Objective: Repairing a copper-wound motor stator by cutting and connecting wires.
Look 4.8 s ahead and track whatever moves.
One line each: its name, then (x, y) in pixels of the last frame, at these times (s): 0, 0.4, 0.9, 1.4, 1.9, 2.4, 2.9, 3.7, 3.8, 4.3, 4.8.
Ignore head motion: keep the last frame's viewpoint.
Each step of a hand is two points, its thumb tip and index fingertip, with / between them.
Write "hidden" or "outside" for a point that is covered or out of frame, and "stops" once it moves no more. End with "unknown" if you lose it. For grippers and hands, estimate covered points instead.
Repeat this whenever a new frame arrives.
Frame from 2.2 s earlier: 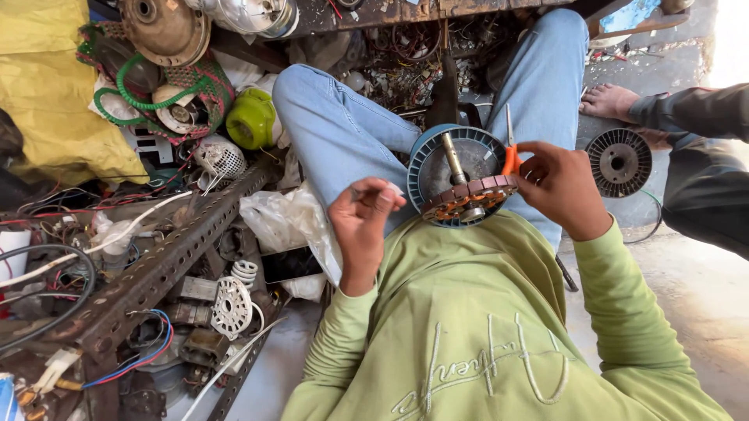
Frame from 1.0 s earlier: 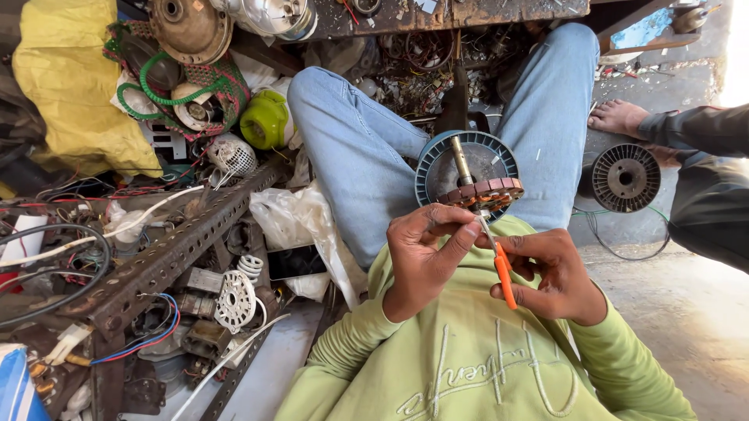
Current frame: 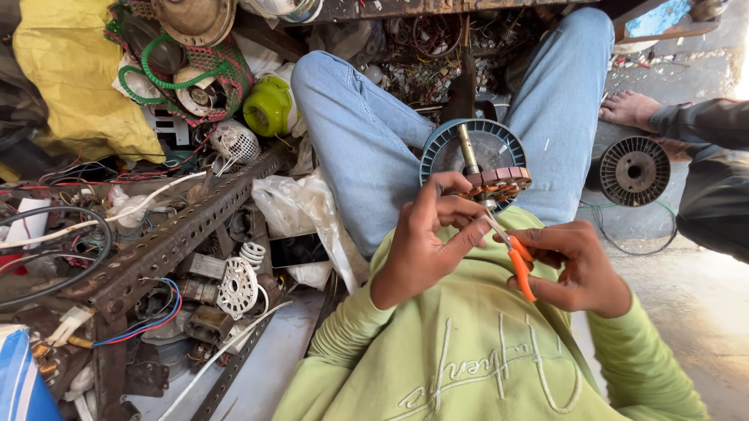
orange-handled scissors: (514, 249) (515, 254) (518, 254) (583, 220) (589, 209) (588, 205) (527, 255) (507, 263) (507, 263) (505, 259) (511, 261)
small white insulation paper piece: (488, 219) (487, 223) (485, 223) (420, 76) hidden hidden hidden hidden hidden hidden hidden
small white insulation paper piece: hidden hidden hidden hidden outside (444, 2) (471, 192) (489, 228) stops
left hand: (482, 220)/(469, 189) (486, 227)/(466, 194) (488, 228)/(467, 196) (424, 74)/(423, 68) (430, 15)/outside (441, 32)/(455, 3) (464, 183)/(457, 175) (482, 234)/(477, 214) (481, 234)/(476, 213) (484, 237)/(480, 220) (487, 234)/(469, 189)
right hand: (522, 279)/(508, 234) (534, 288)/(510, 239) (537, 285)/(514, 243) (567, 248)/(562, 221) (578, 229)/(580, 205) (575, 225)/(578, 204) (521, 280)/(523, 241) (502, 293)/(491, 252) (502, 294)/(491, 252) (496, 285)/(491, 256) (510, 287)/(507, 248)

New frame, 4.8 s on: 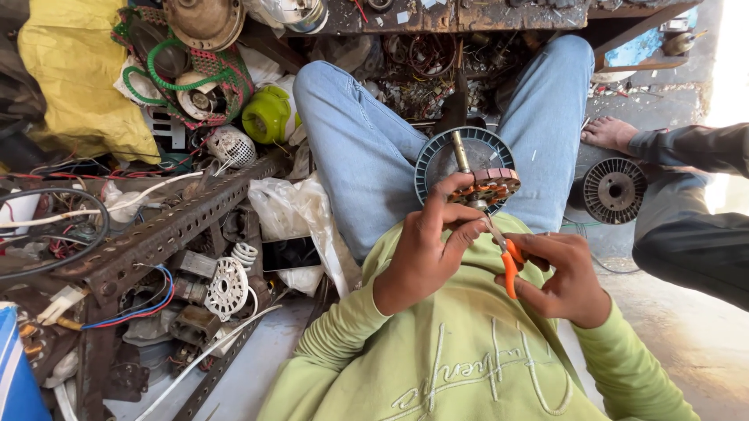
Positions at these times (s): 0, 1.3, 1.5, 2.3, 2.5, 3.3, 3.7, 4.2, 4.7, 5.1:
orange-handled scissors: (506, 253) (505, 253) (505, 249) (578, 204) (572, 199) (572, 199) (582, 205) (503, 254) (506, 261) (506, 259)
small white insulation paper piece: hidden hidden hidden (408, 21) (409, 20) (411, 18) (412, 16) (485, 216) (486, 224) (488, 224)
left hand: (483, 222)/(467, 177) (479, 221)/(469, 191) (479, 215)/(469, 187) (402, 5)/outside (422, 12)/outside (429, 45)/outside (422, 44)/(417, 18) (475, 216)/(457, 174) (480, 225)/(464, 177) (481, 226)/(477, 191)
right hand: (505, 279)/(502, 240) (504, 280)/(496, 244) (508, 272)/(501, 242) (567, 226)/(567, 200) (557, 224)/(561, 200) (560, 223)/(564, 200) (566, 229)/(570, 204) (499, 285)/(495, 236) (501, 293)/(498, 244) (502, 291)/(495, 245)

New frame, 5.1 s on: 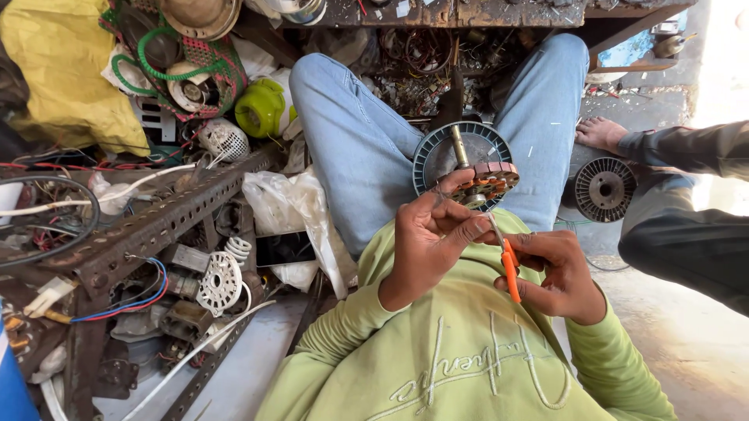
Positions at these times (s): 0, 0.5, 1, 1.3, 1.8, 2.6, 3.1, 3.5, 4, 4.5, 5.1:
orange-handled scissors: (507, 254) (505, 251) (514, 251) (503, 251) (501, 250) (547, 233) (585, 207) (580, 204) (571, 202) (566, 203) (570, 210)
small white insulation paper piece: (489, 219) (484, 217) (478, 206) (482, 209) (483, 210) hidden hidden hidden hidden hidden hidden
left hand: (484, 219)/(479, 185) (478, 220)/(472, 176) (475, 213)/(476, 206) (477, 216)/(475, 192) (478, 215)/(478, 207) (440, 115)/(444, 113) outside (434, 37)/outside (429, 39)/outside (429, 35)/(440, 1) (425, 62)/(427, 54)
right hand: (502, 285)/(496, 240) (503, 277)/(496, 241) (505, 275)/(502, 244) (497, 277)/(492, 240) (495, 276)/(486, 235) (526, 254)/(527, 231) (566, 228)/(571, 203) (566, 225)/(569, 200) (557, 224)/(559, 201) (554, 224)/(555, 201) (553, 231)/(557, 205)

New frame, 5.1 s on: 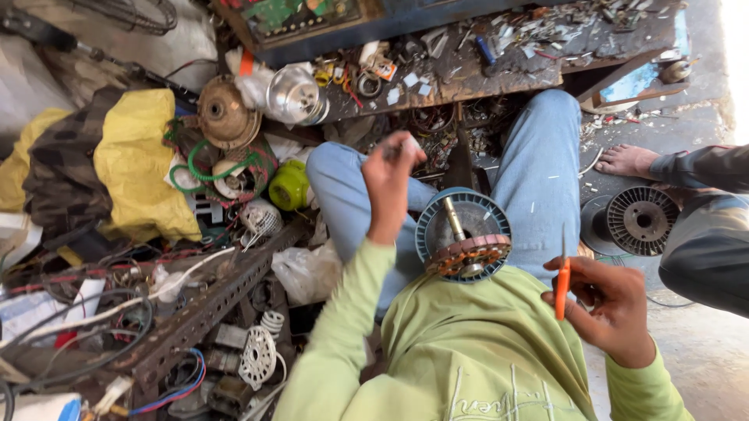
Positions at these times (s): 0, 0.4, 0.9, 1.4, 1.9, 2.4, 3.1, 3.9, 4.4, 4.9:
orange-handled scissors: (563, 272) (510, 305) (514, 317) (513, 318) (516, 314) (519, 318) (516, 319) (516, 318) (576, 282) (572, 268)
small white insulation paper piece: (413, 144) (483, 265) (490, 281) (488, 283) (484, 285) (483, 287) (486, 288) (484, 287) (404, 116) hidden
left hand: (413, 146)/(415, 138) (476, 271)/(477, 263) (487, 288)/(487, 278) (486, 291)/(485, 280) (479, 290)/(479, 279) (482, 294)/(477, 286) (485, 295)/(475, 292) (483, 293)/(470, 289) (409, 114)/(406, 112) (434, 102)/(435, 74)
right hand: (549, 294)/(550, 267) (506, 334)/(498, 289) (513, 347)/(500, 300) (513, 351)/(497, 303) (513, 338)/(507, 305) (520, 344)/(510, 306) (516, 346)/(508, 307) (521, 342)/(513, 307) (567, 308)/(566, 277) (566, 292)/(566, 262)

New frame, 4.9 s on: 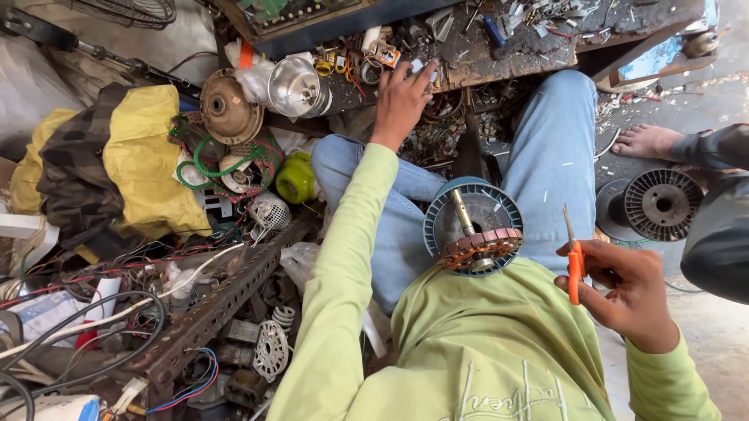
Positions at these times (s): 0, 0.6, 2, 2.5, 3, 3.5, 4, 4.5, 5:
orange-handled scissors: (573, 255) (573, 273) (449, 401) (466, 386) (483, 382) (485, 380) (486, 371) (551, 293) (490, 253)
small white insulation paper piece: hidden (411, 78) (468, 295) (475, 294) (469, 295) (480, 294) (478, 290) hidden hidden
left hand: (429, 90)/(429, 61) (417, 87)/(419, 77) (467, 303)/(467, 295) (471, 302)/(470, 293) (466, 293)/(468, 289) (473, 298)/(456, 279) (471, 294)/(453, 281) (450, 275)/(446, 269) (439, 271)/(434, 270)
right hand: (568, 280)/(568, 249) (556, 278)/(558, 253) (499, 353)/(486, 306) (505, 353)/(494, 313) (518, 343)/(504, 308) (508, 349)/(500, 309) (506, 345)/(500, 309) (552, 264)/(564, 251) (508, 235)/(506, 211)

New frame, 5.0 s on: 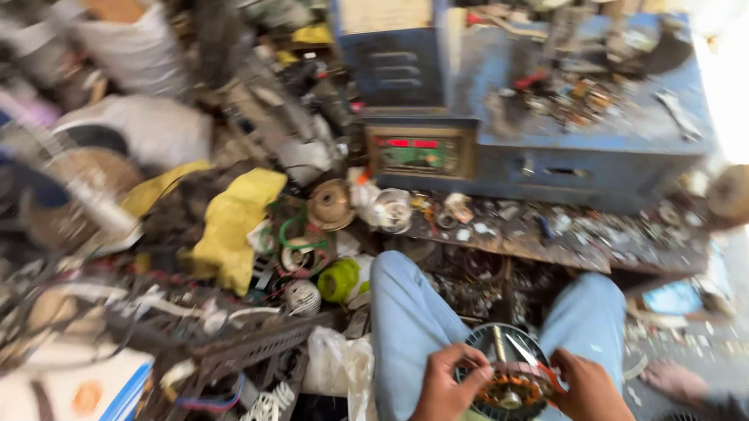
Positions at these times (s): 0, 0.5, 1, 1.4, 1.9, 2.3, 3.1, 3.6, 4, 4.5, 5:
small white insulation paper piece: hidden hidden hidden hidden (524, 415) (525, 415) (526, 416) (535, 417) (541, 411) (529, 405) (562, 390)
left hand: (489, 369)/(485, 368) (496, 371)/(493, 370) (504, 396)/(496, 386) (507, 401)/(501, 394) (520, 410)/(510, 401) (521, 409)/(513, 406) (516, 402)/(512, 399) (535, 412)/(530, 408) (542, 404)/(536, 406) (527, 399)/(526, 404) (513, 381)/(500, 357)
right hand: (546, 387)/(548, 361) (570, 368)/(569, 364) (523, 396)/(523, 381) (531, 404)/(526, 401) outside/(531, 414) (533, 420)/(531, 413) outside/(532, 412) outside/(543, 419) outside/(548, 415) (537, 415)/(538, 405) (561, 398)/(563, 391)

